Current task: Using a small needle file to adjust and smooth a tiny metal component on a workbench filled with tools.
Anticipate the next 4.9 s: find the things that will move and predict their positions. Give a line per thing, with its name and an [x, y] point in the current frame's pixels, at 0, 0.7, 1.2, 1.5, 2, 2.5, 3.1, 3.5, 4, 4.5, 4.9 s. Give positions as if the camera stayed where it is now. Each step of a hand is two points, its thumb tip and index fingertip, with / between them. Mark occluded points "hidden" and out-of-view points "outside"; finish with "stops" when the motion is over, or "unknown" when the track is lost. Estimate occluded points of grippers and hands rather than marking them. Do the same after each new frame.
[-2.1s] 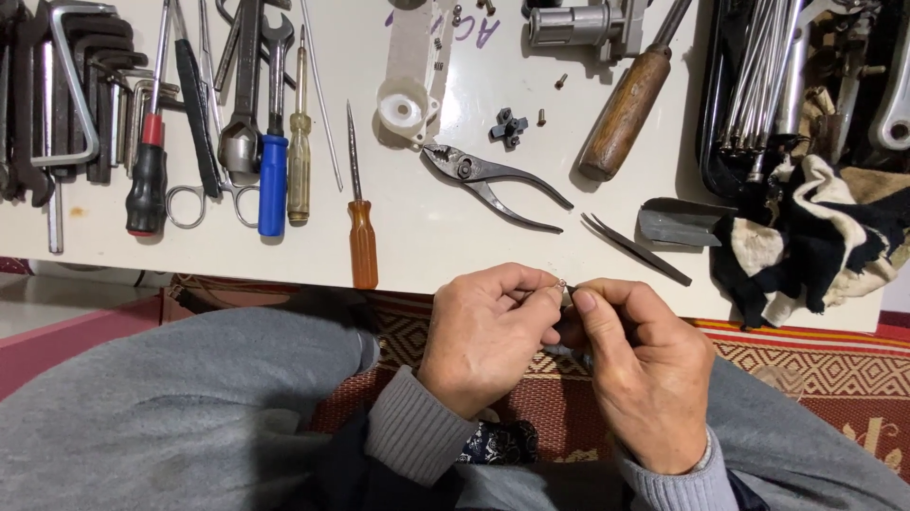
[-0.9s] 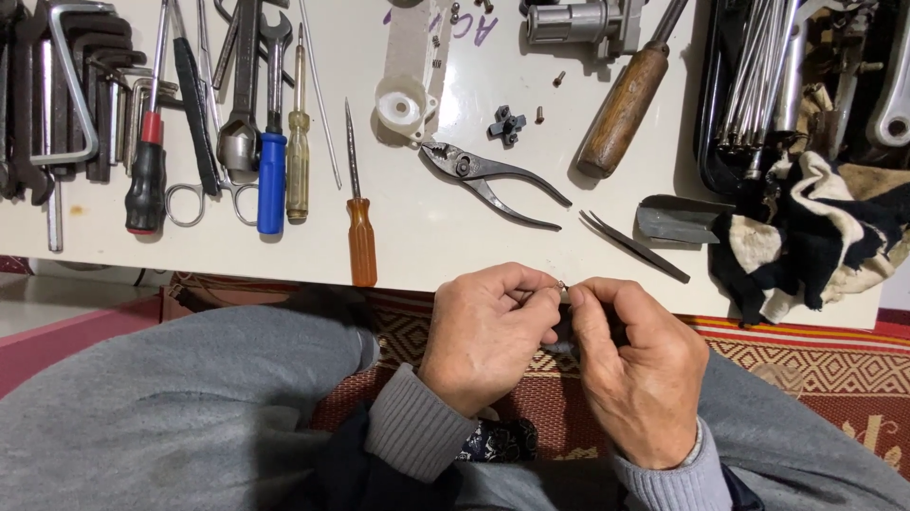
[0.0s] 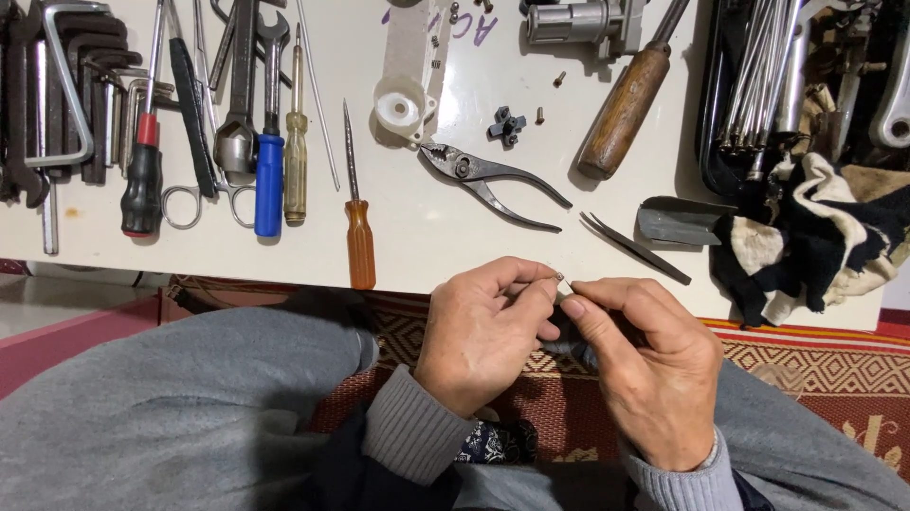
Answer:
tiny metal component: [559, 278] [559, 285] [561, 284] [563, 286] [562, 290] [561, 293] [565, 292] [565, 293] [568, 294] [562, 281] [561, 280]
left hand: [556, 281]/[562, 285] [554, 285]/[560, 294] [559, 286]/[562, 292] [559, 290]/[562, 295] [558, 293]/[562, 296] [554, 299]/[565, 300] [556, 300]/[565, 301] [556, 298]/[565, 301] [555, 308]/[566, 306] [556, 293]/[562, 288] [555, 291]/[562, 289]
right hand: [571, 303]/[574, 294] [564, 306]/[572, 296] [588, 297]/[581, 295] [589, 288]/[586, 286] [582, 290]/[582, 292] [579, 291]/[579, 296] [585, 292]/[583, 299] [585, 295]/[584, 300] [595, 289]/[587, 301] [593, 293]/[588, 290] [565, 313]/[572, 300]

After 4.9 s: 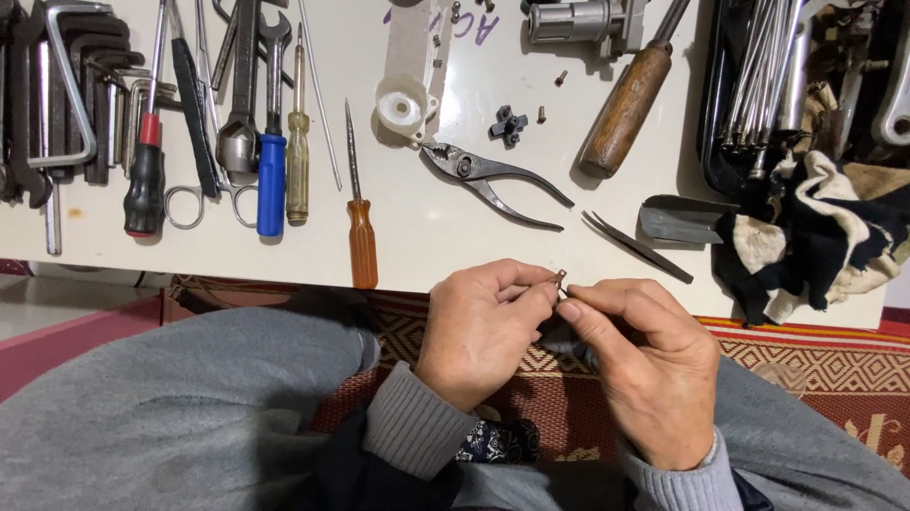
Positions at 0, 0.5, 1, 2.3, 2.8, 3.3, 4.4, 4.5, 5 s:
tiny metal component: [560, 275] [558, 274] [535, 288] stops
yellow and black utility knife: [626, 329] [615, 322] [594, 338] stops
left hand: [554, 287]/[561, 285] [553, 287]/[557, 283] [532, 303]/[536, 303] [526, 305]/[524, 317] stops
right hand: [564, 308]/[572, 295] [561, 296]/[569, 289] [550, 306]/[545, 301] [543, 302]/[538, 297] [542, 301]/[538, 299] stops

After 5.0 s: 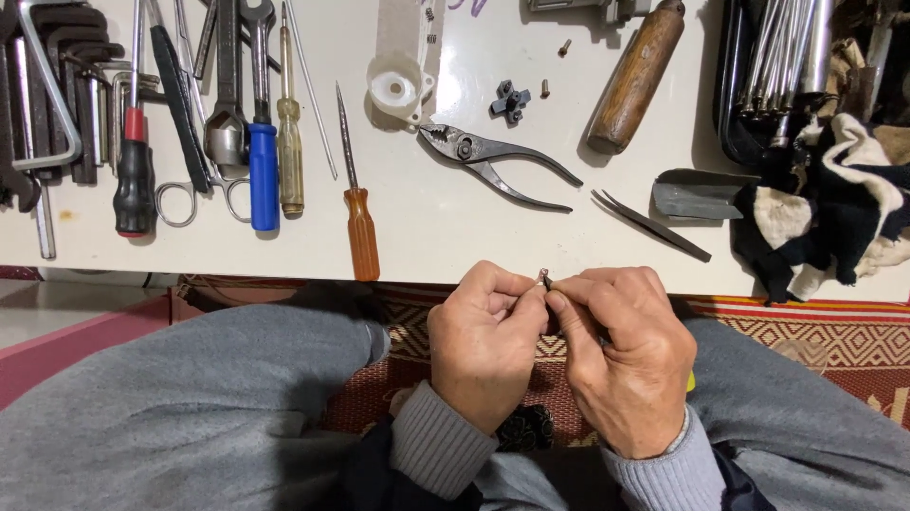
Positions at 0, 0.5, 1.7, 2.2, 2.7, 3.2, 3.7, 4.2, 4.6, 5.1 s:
left hand: [539, 292]/[536, 304] [542, 291]/[538, 303] [540, 292]/[537, 305] [539, 290]/[539, 305] [538, 290]/[537, 303] [538, 293]/[537, 304] [543, 293]/[539, 306] [539, 293]/[538, 306] [540, 293]/[540, 304] [541, 287]/[544, 285]
right hand: [557, 290]/[553, 294] [558, 287]/[557, 291] [561, 288]/[557, 294] [561, 288]/[556, 292] [560, 287]/[557, 290] [561, 286]/[555, 292] [566, 284]/[560, 290] [564, 290]/[558, 293] [562, 285]/[557, 288] [587, 283]/[588, 285]

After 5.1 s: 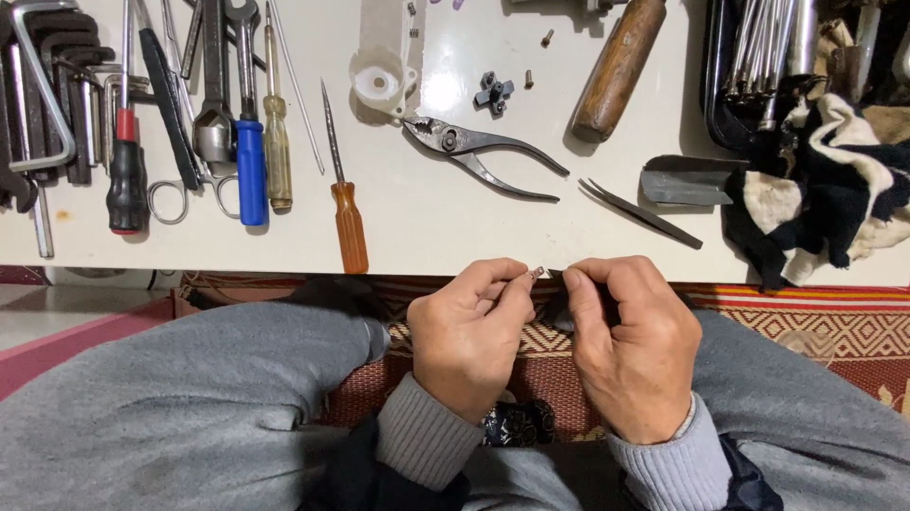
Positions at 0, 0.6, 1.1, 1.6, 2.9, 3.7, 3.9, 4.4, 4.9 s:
right hand: [574, 272]/[576, 274] [568, 274]/[568, 275] [568, 273]/[567, 277] [566, 272]/[568, 276] [551, 278]/[554, 283] stops

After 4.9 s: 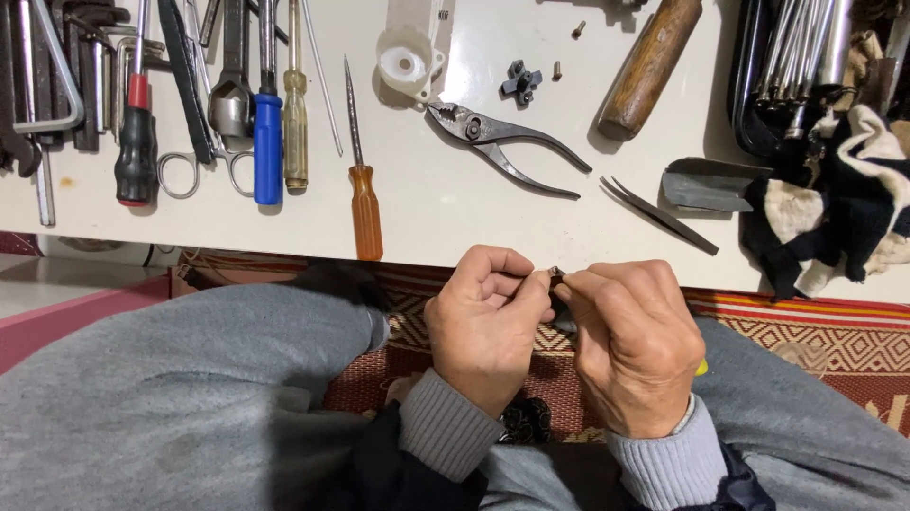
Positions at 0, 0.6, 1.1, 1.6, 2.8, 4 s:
yellow and black utility knife: [628, 324] [611, 319] [623, 303] [621, 310] [649, 288] [643, 290]
left hand: [546, 271]/[534, 275] [542, 276]/[530, 277] [537, 272]/[543, 272] [542, 247]/[535, 263] [507, 244]/[510, 264] [513, 240]/[513, 258]
right hand: [570, 278]/[566, 284] [559, 278]/[558, 283] [583, 271]/[580, 267] [582, 267]/[575, 262] [589, 244]/[579, 248] [586, 246]/[578, 252]

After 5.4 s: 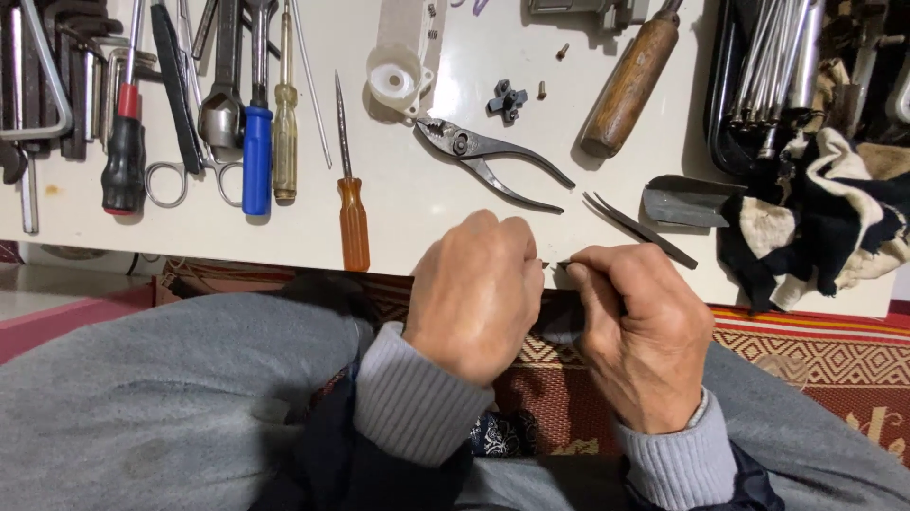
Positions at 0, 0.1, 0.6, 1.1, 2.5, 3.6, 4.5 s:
tiny metal component: [545, 264] [544, 263] [540, 259] [538, 259] [538, 259] [538, 262] [609, 233]
yellow and black utility knife: [619, 305] [614, 306] [600, 309] [592, 304] [593, 302] [587, 305] [703, 348]
left hand: [529, 248]/[518, 268] [532, 252]/[519, 267] [526, 259]/[528, 265] [523, 260]/[524, 263] [524, 262]/[529, 267] [524, 263]/[528, 268] [597, 217]/[610, 216]
right hand: [581, 266]/[577, 264] [575, 267]/[572, 265] [567, 265]/[565, 268] [560, 263]/[556, 266] [563, 265]/[564, 268] [557, 268]/[557, 271] [685, 248]/[670, 261]

